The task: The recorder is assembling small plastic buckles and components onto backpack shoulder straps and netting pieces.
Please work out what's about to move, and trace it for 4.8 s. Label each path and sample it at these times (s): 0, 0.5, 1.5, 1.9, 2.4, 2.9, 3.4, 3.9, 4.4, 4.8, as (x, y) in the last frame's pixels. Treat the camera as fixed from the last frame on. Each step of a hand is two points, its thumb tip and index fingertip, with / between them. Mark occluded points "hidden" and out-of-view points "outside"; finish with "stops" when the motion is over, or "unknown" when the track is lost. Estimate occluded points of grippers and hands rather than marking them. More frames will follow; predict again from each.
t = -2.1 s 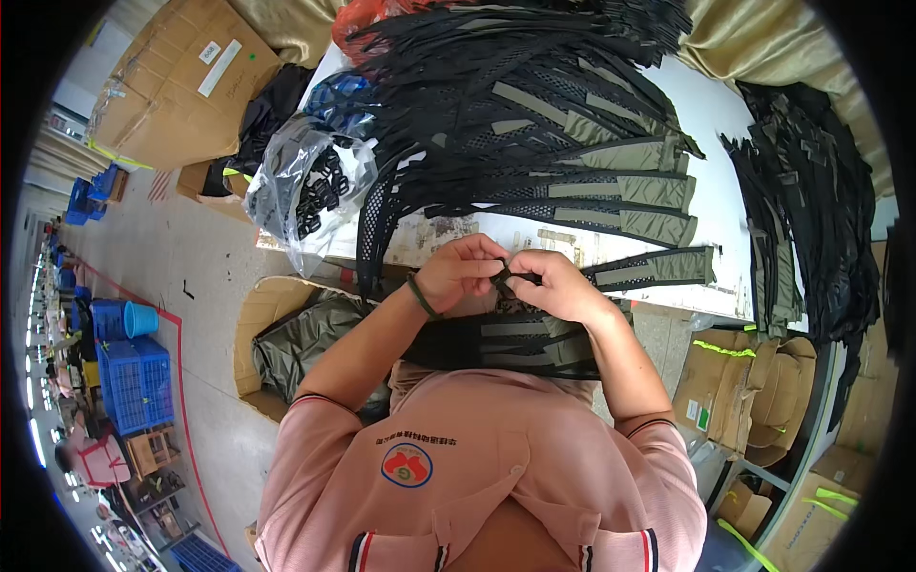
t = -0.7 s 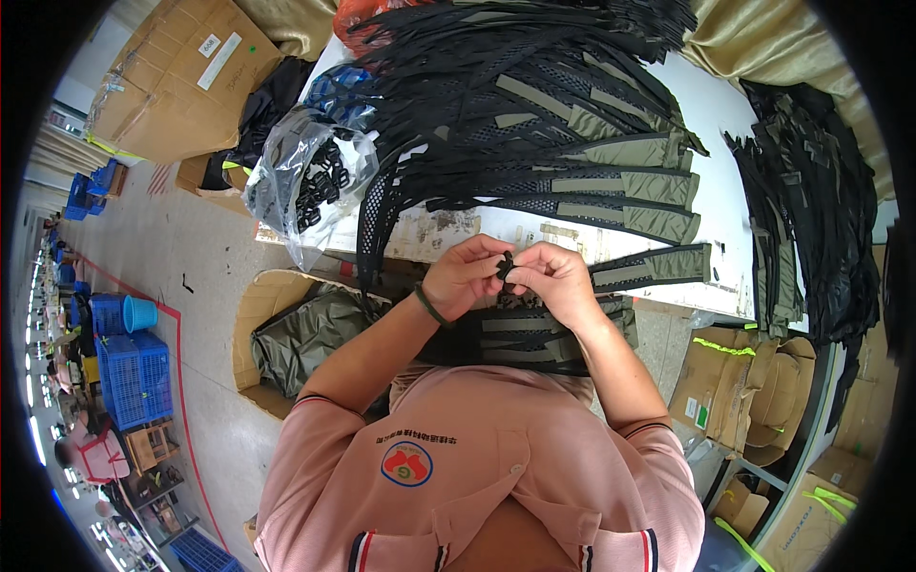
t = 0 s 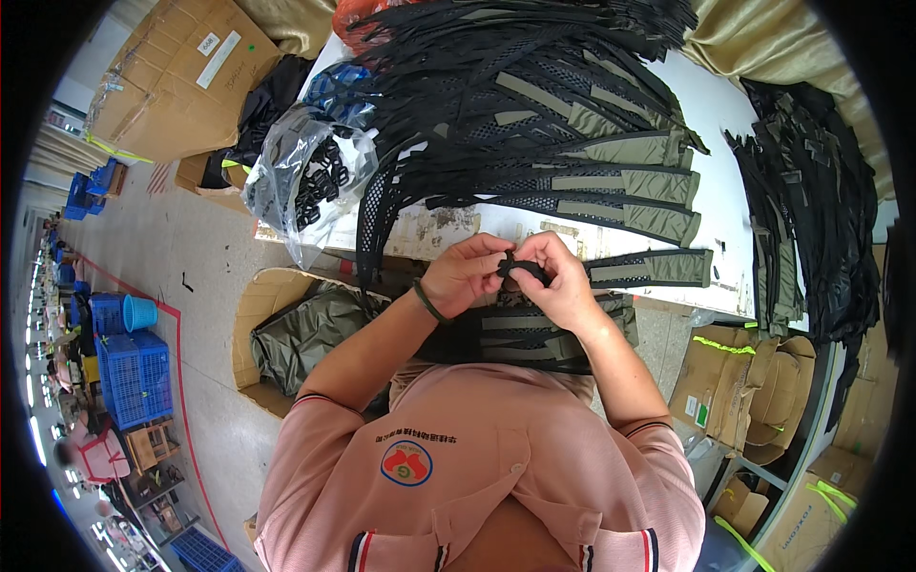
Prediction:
olive and black mesh shoulder strap: (613, 270) (609, 281) (610, 279) (610, 279) (605, 265) (597, 254) (605, 260) (569, 306) (530, 321) (530, 321)
olive and black mesh shoulder strap: (587, 210) (587, 210) (587, 210) (587, 210) (587, 210) (587, 210) (587, 210) (587, 210) (589, 210) (591, 241)
small black plastic buckle: (507, 265) (510, 257) (504, 253) (503, 240) (509, 247) (520, 248) (522, 263) (475, 299) hidden hidden
left hand: (496, 258)/(506, 249) (498, 254)/(514, 243) (497, 246)/(506, 236) (492, 243)/(499, 230) (507, 245)/(503, 241) (512, 264)/(512, 250) (515, 282)/(519, 265) (477, 305)/(481, 292) (476, 245)/(477, 215) (485, 260)/(479, 270)
right hand: (515, 276)/(518, 256) (520, 261)/(536, 250) (517, 262)/(520, 242) (512, 266)/(510, 254) (512, 268)/(518, 254) (511, 264)/(533, 255) (537, 246)/(524, 235) (580, 245)/(587, 247) (568, 202)/(563, 191) (583, 239)/(583, 231)

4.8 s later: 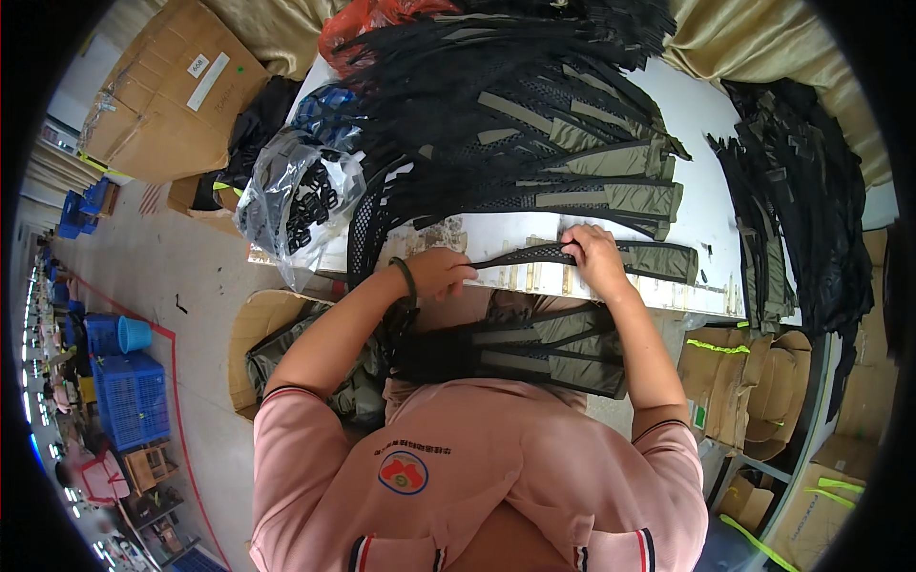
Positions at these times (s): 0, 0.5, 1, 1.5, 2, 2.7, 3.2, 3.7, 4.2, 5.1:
olive and black mesh shoulder strap: (575, 255) (578, 265) (581, 263) (594, 268) (602, 270) (605, 270) (601, 267) (594, 266) (597, 266) (593, 260)
small black plastic buckle: hidden hidden hidden (472, 263) (461, 259) (484, 266) (490, 269) (488, 265) (493, 252) (515, 261)
left hand: (473, 278)/(467, 289) (410, 222)/(406, 215) (337, 204)/(330, 197) (471, 263)/(480, 250) (475, 266)/(469, 246) (481, 272)/(490, 253) (482, 267)/(494, 254) (481, 260)/(494, 245) (480, 254)/(492, 245) (509, 284)/(508, 264)
right hand: (568, 252)/(568, 244) (490, 273)/(484, 263) (485, 267)/(482, 261) (490, 273)/(486, 266) (500, 271)/(496, 267) (507, 269)/(500, 268) (508, 281)/(501, 272) (501, 274)/(501, 267) (509, 269)/(502, 262) (511, 274)/(530, 265)

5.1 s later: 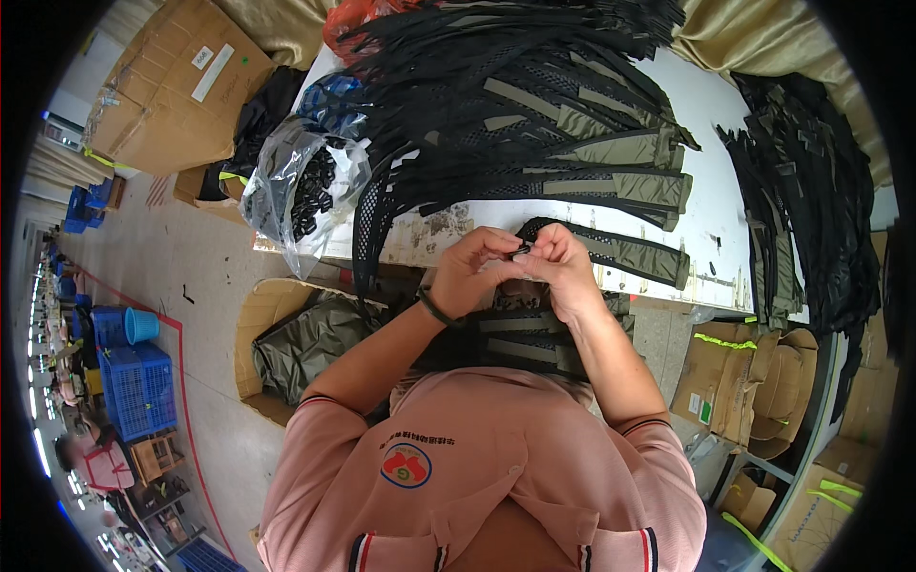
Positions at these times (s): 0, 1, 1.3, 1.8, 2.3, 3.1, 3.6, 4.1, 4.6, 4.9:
olive and black mesh shoulder strap: (601, 247) (617, 256) (524, 330) (518, 322) (518, 322) hidden hidden hidden hidden hidden
olive and black mesh shoulder strap: (575, 186) (575, 186) (575, 186) (578, 198) (564, 248) (575, 256) (585, 257) (589, 259) (591, 259) (600, 263)
small black plastic buckle: (522, 247) (521, 275) (414, 307) hidden hidden hidden hidden hidden hidden hidden
left hand: (516, 270)/(515, 250) (518, 296)/(520, 277) (416, 327)/(408, 319) (469, 221)/(467, 203) (485, 253)/(481, 257) (408, 212)/(407, 213) (333, 207)/(331, 193) (344, 212)/(331, 200) (339, 218)/(332, 208) (425, 225)/(435, 215)
right hand: (519, 261)/(537, 251) (540, 247)/(540, 241) (567, 316)/(572, 310) (593, 192)/(595, 184) (561, 241)/(558, 215) (484, 257)/(479, 250) (486, 261)/(481, 253) (484, 261)/(480, 255) (484, 261)/(482, 255) (489, 246)/(486, 247)

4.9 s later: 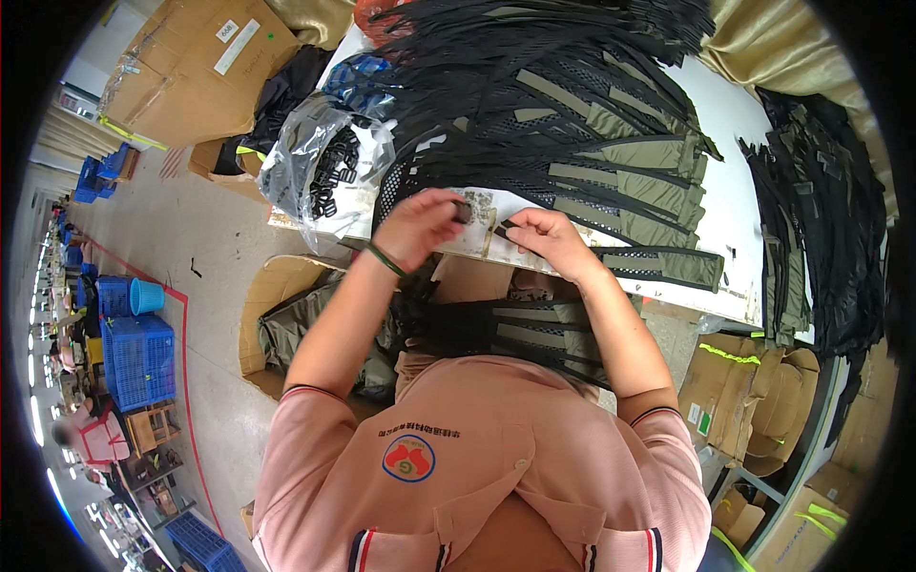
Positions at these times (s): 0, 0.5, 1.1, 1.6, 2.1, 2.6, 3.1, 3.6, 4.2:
olive and black mesh shoulder strap: (621, 262) (630, 267) (624, 259) (628, 263) (620, 257) (618, 257) (641, 275) (537, 313) (537, 313)
olive and black mesh shoulder strap: (587, 212) (587, 212) (587, 212) (587, 212) (587, 212) (587, 212) (587, 212) (581, 224) (594, 236)
small black plastic buckle: (462, 212) (513, 238) (516, 234) (519, 231) (530, 233) (531, 232) (521, 274) hidden hidden
left hand: (449, 209)/(459, 200) (500, 231)/(516, 227) (508, 229)/(520, 226) (511, 223)/(515, 226) (519, 229)/(512, 229) (528, 259)/(525, 239) (522, 286)/(519, 269) (485, 239)/(485, 212) (480, 257)/(471, 270)
right hand: (511, 235)/(507, 237) (532, 243)/(523, 245) (528, 240)/(528, 236) (533, 246)/(527, 241) (529, 248)/(543, 236) (537, 237)/(544, 229) (554, 230)/(552, 233) (585, 222)/(588, 214) (618, 241)/(613, 240)

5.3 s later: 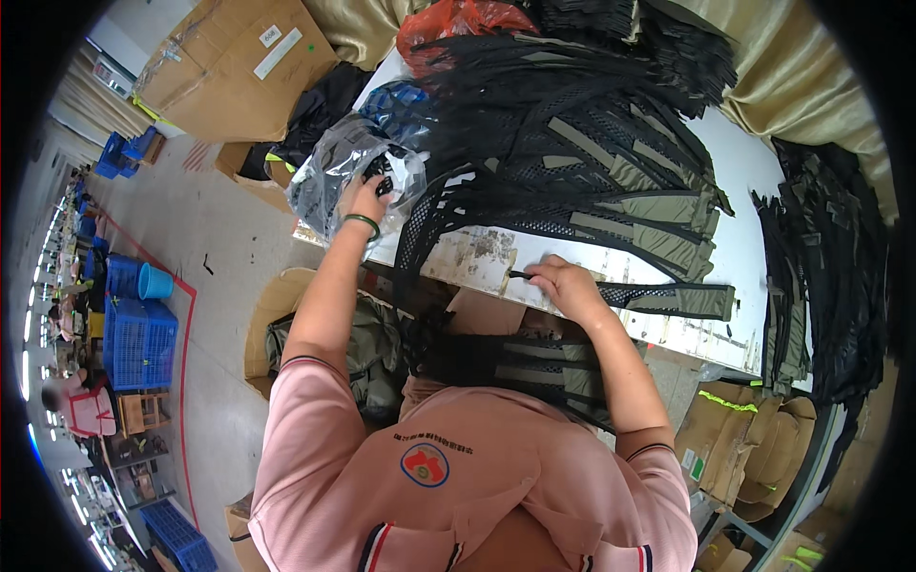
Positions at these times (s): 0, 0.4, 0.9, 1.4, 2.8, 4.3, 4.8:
olive and black mesh shoulder strap: (627, 296) (631, 296) (636, 303) (642, 305) (640, 306) (631, 291) (546, 355)
small black plastic buckle: hidden hidden (499, 255) (534, 273) (541, 275) (559, 299) (446, 323)
left hand: (391, 198)/(382, 175) (382, 203)/(381, 192) (488, 247)/(500, 245) (528, 264)/(540, 265) (541, 264)/(547, 265) (551, 306)/(554, 297) (436, 331)/(447, 333)
right hand: (538, 282)/(537, 276) (543, 274)/(540, 270) (543, 274)/(535, 271) (550, 280)/(542, 277) (556, 292)/(553, 284) (569, 292)/(566, 290) (636, 242)/(642, 222)

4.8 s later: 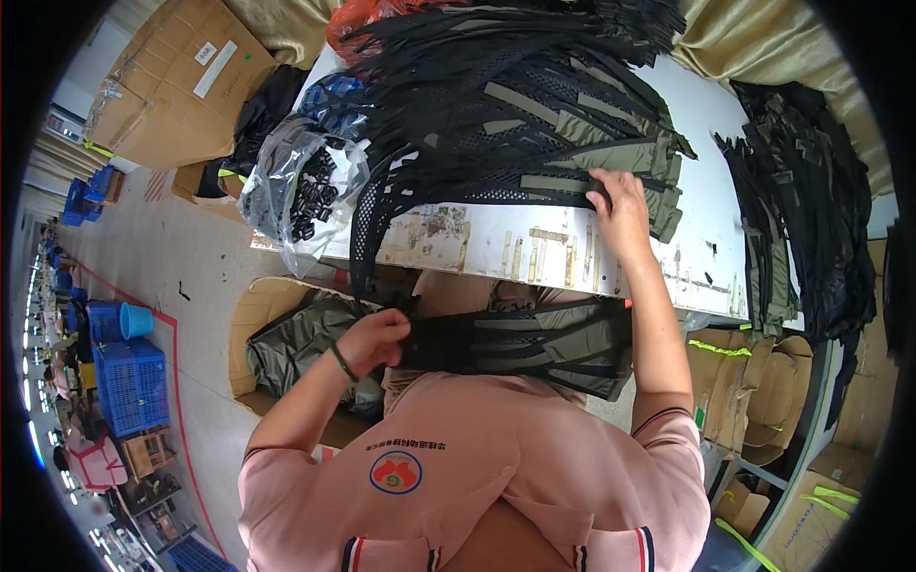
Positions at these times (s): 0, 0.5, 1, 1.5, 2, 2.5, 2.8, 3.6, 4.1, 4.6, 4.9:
olive and black mesh shoulder strap: (558, 186) (557, 211) (570, 236) (575, 255) (581, 249) (584, 250) (591, 251) (592, 258) (585, 251) (596, 270) (611, 274)
small black plastic buckle: hidden hidden hidden hidden hidden hidden (322, 182) (466, 244) (468, 244) (489, 249) (496, 249)
left hand: (399, 318)/(411, 318) (471, 203)/(473, 186) (446, 247)/(439, 254) (447, 254)/(445, 254) (336, 199)/(329, 192) (334, 203)/(328, 191) (320, 190)/(318, 178) (453, 229)/(464, 235) (460, 228)/(470, 233) (485, 229)/(489, 234) (495, 229)/(499, 233)
right hand: (595, 197)/(598, 175) (583, 207)/(587, 198) (613, 240)/(617, 232) (472, 263)/(467, 255) (470, 245)/(467, 240) (469, 254)/(465, 249) (475, 240)/(471, 235) (483, 252)/(474, 250) (483, 254)/(478, 250) (503, 255)/(501, 252) (510, 253)/(508, 238)

